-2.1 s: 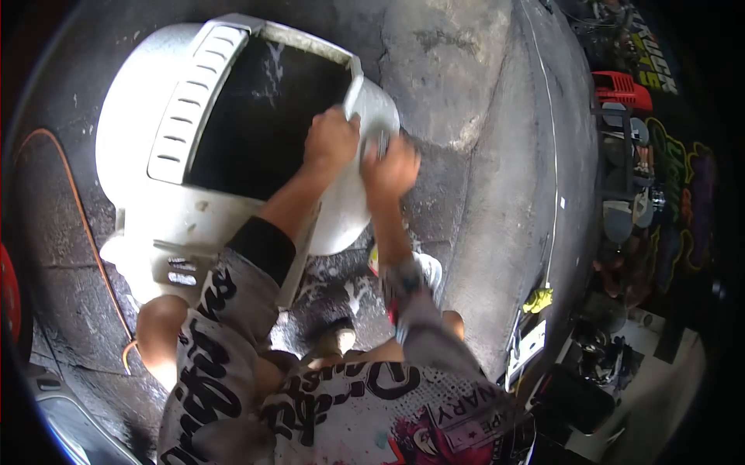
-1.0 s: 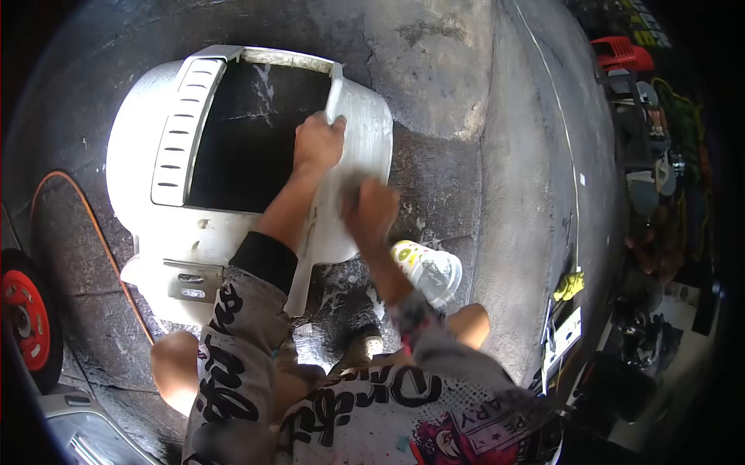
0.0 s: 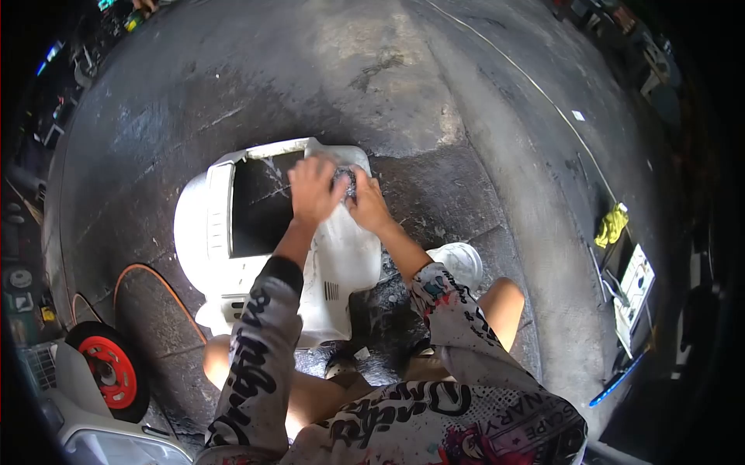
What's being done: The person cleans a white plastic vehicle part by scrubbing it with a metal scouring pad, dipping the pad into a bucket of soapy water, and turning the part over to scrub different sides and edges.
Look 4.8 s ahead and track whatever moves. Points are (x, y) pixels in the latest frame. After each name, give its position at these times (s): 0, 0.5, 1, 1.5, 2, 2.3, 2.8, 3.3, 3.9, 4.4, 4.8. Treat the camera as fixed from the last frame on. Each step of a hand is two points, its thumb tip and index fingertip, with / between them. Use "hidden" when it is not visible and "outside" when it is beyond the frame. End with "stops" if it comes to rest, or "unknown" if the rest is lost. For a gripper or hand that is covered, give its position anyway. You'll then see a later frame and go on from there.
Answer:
white plastic vehicle body shell: (279, 244) (296, 233) (308, 233) (306, 227) (304, 227) (307, 225) stops
metal scouring pad: (346, 183) (351, 218) (347, 165) (343, 188) (341, 203) (351, 220) (343, 195) (344, 172) (362, 224) (349, 196) (355, 198)
left hand: (343, 181)/(334, 166) (363, 217)/(349, 202) (352, 176)/(344, 165) (350, 193)/(343, 191) (345, 197)/(337, 194) (356, 214)/(351, 213) (348, 192)/(340, 189) (350, 184)/(341, 182) (365, 227)/(360, 217) (355, 200)/(345, 197) (363, 199)/(354, 194)
right hand: (348, 198)/(351, 165) (372, 219)/(364, 220) (381, 217)/(367, 232) (377, 220)/(363, 234) (376, 220)/(365, 231) (377, 220)/(364, 233) (380, 220)/(367, 230) (377, 228)/(370, 231) (373, 225)/(369, 228) (382, 227)/(372, 235) (371, 236)/(368, 240)

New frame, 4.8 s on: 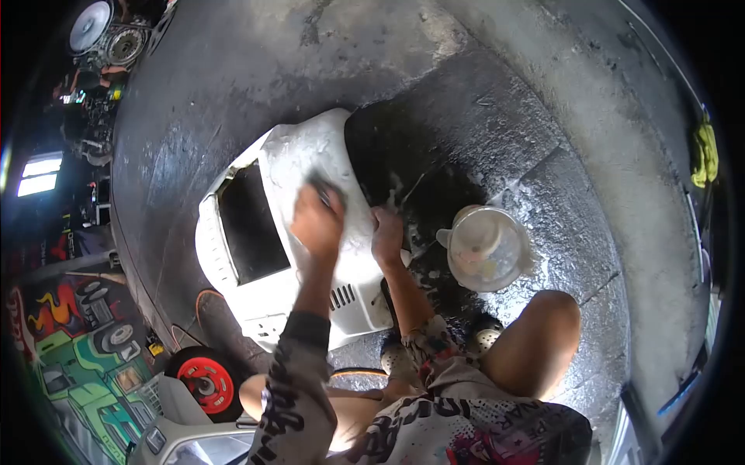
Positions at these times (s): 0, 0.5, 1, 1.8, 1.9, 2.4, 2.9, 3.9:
white plastic vehicle body shell: (294, 235) (293, 238) (288, 246) (287, 238) (285, 241) (286, 258) (261, 285) (280, 265)
metal scouring pad: (321, 192) (341, 234) (287, 262) (259, 178) (286, 237) (280, 227) (411, 265) (470, 242)
left hand: (332, 188)/(318, 187) (351, 235)/(341, 232) (297, 254)/(284, 243) (273, 180)/(261, 177) (288, 223)/(277, 217) (294, 224)/(278, 214) (356, 252)/(345, 235) (293, 241)/(263, 230)
right hand: (373, 218)/(372, 223) (377, 209)/(373, 215) (378, 213)/(375, 223) (373, 214)/(370, 223) (369, 217)/(368, 223) (371, 206)/(373, 214) (413, 271)/(414, 224) (469, 269)/(464, 233)

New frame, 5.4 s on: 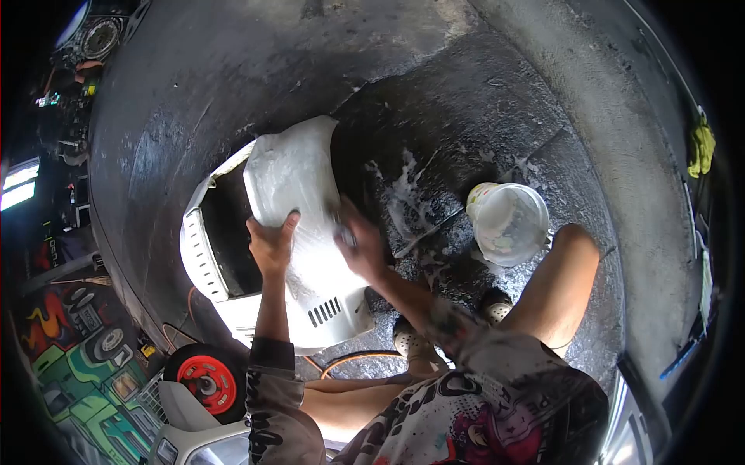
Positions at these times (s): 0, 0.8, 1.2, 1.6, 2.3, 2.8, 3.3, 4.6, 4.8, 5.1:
white plastic vehicle body shell: (279, 242) (275, 246) (278, 243) (276, 247) (275, 241) (274, 241) (266, 248) (286, 268) (291, 274) (293, 244)
metal scouring pad: (345, 230) (340, 217) (340, 203) (326, 168) (324, 137) (332, 145) (352, 223) (358, 221) (381, 211) (413, 242)
left hand: (300, 214)/(263, 222) (300, 213)/(264, 222) (298, 212)/(265, 222) (299, 213)/(264, 222) (296, 212)/(262, 219) (296, 214)/(263, 220) (296, 212)/(261, 221) (278, 214)/(251, 209) (296, 260)/(267, 251) (272, 223)/(254, 228)
right hand: (336, 221)/(332, 198) (329, 203)/(331, 193) (330, 214)/(335, 203) (321, 183)/(328, 173) (319, 148)/(326, 137) (324, 155)/(331, 146) (336, 209)/(340, 192) (357, 233)/(359, 221) (381, 222)/(389, 205) (409, 248)/(419, 232)

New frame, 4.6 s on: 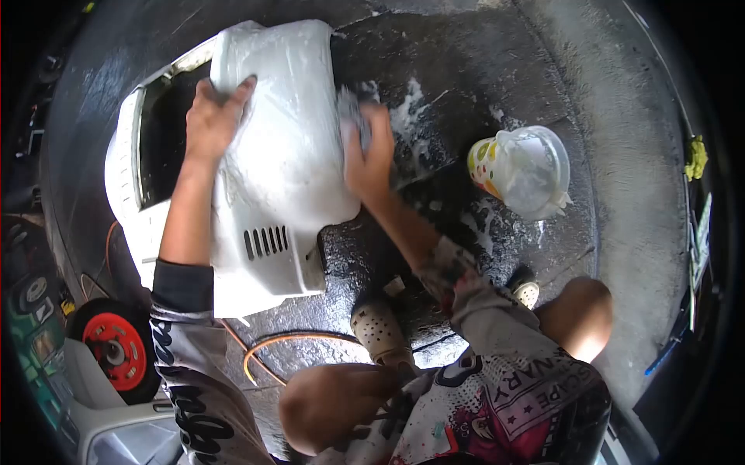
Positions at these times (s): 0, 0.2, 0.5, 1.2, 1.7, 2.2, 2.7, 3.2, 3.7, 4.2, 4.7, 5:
white plastic vehicle body shell: (231, 174) (238, 173) (253, 132) (257, 102) (235, 117) (237, 146) (232, 163) (268, 162) (270, 136) (260, 157) (236, 179) (218, 193)
metal scouring pad: (354, 119) (381, 121) (401, 182) (356, 132) (280, 97) (413, 175) (402, 181) (394, 186) (363, 210) (265, 101) (273, 202) (233, 165)
left hand: (251, 83)/(212, 86) (255, 145)/(214, 136) (240, 86)/(209, 102) (224, 69)/(216, 78) (225, 65)/(233, 88) (251, 100)/(217, 89) (203, 161)/(174, 148) (270, 115)/(249, 129) (259, 87)/(250, 121) (246, 101)/(248, 126) (191, 152)/(201, 158) (174, 178)/(187, 164)
right hand: (348, 135)/(355, 120) (377, 135)/(392, 116) (395, 187)/(410, 173) (343, 125)/(348, 113) (280, 100)/(274, 89) (408, 174)/(412, 152) (492, 188)/(491, 163) (388, 208)/(393, 180) (344, 194)/(346, 170) (281, 125)/(274, 105) (275, 205)/(268, 196) (255, 171)/(231, 163)

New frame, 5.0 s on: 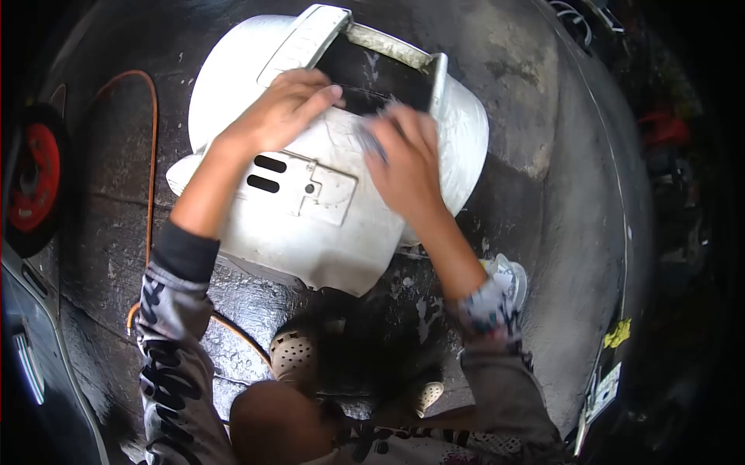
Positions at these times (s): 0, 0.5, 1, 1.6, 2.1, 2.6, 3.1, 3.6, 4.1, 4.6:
white plastic vehicle body shell: (332, 142) (313, 128) (306, 121) (339, 128) (349, 143) (367, 143) (380, 142) (382, 147) stops
metal scouring pad: (372, 139) (346, 121) (302, 112) (278, 119) (398, 139) (345, 127) (306, 111) (377, 149) (303, 157) (303, 154)
left hand: (333, 97)/(323, 97) (248, 111)/(229, 97) (290, 128)/(266, 72) (304, 139)/(297, 119) (379, 139)/(373, 124) (338, 137)/(335, 122) (320, 123)/(317, 111) (379, 157)/(377, 144) (297, 164)/(300, 142) (310, 179)/(321, 169)
right hand: (378, 158)/(378, 137) (356, 149)/(337, 119) (312, 135)/(292, 89) (402, 150)/(395, 118) (411, 117)/(407, 110) (428, 117)/(421, 119) (425, 125)/(422, 126) (429, 123)/(424, 124) (429, 125)/(426, 121) (430, 124)/(431, 125)

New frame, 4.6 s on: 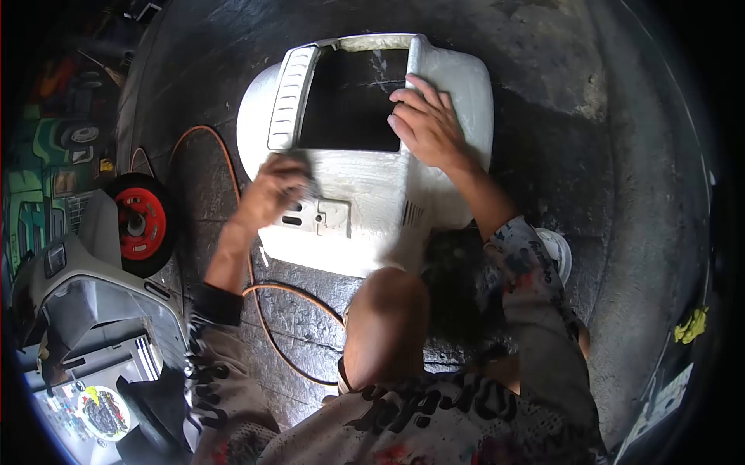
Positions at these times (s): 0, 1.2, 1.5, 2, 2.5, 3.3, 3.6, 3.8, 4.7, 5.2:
white plastic vehicle body shell: (361, 155) (368, 156) (373, 156) (378, 158) (371, 187) (365, 171) (369, 170) (368, 175) (368, 179) (361, 172)
metal scouring pad: (299, 181) (344, 193) (361, 216) (381, 227) (386, 184) (355, 231) (339, 202) (334, 239) (350, 209) (288, 204)
left hand: (311, 196)/(314, 187) (350, 196)/(346, 192) (366, 220)/(363, 220) (390, 209)/(383, 204) (397, 209)/(382, 197) (362, 228)/(356, 224) (333, 200)/(329, 201) (335, 225)/(328, 225) (347, 203)/(343, 198) (285, 186)/(281, 191)

